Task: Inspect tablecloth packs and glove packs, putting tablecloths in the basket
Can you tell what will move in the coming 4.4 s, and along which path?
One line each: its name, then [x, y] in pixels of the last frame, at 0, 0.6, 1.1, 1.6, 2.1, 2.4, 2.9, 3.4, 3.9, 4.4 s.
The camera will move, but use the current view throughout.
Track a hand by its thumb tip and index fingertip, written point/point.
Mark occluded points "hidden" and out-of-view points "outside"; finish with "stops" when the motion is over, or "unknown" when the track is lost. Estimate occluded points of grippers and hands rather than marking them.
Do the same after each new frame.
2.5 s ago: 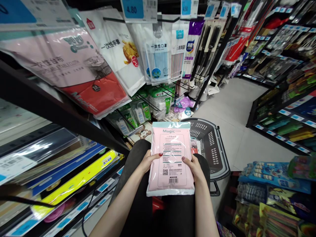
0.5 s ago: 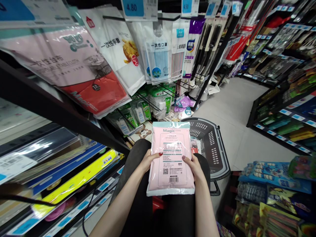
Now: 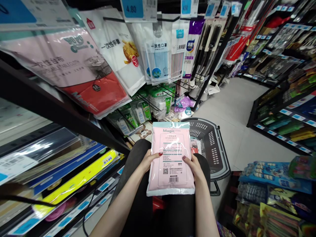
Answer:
pink and red disposable tablecloth pack: [171, 158] [171, 158] [171, 158] [171, 158] [223, 155] [177, 158] [171, 160] stops
pink and red disposable tablecloth pack: hidden hidden hidden hidden [168, 155] [154, 138] hidden hidden hidden hidden
left hand: [162, 154]/[162, 145] [162, 154]/[164, 146] [162, 154]/[163, 146] [162, 155]/[164, 147] [155, 149]/[163, 148] [149, 152]/[163, 151] [159, 152]/[159, 151] [160, 153]/[160, 151] stops
right hand: [184, 157]/[182, 152] [184, 157]/[182, 153] [184, 157]/[182, 152] [184, 157]/[181, 152] [210, 168]/[220, 163] [161, 159]/[168, 148] [188, 155]/[192, 149] [185, 158]/[184, 153] stops

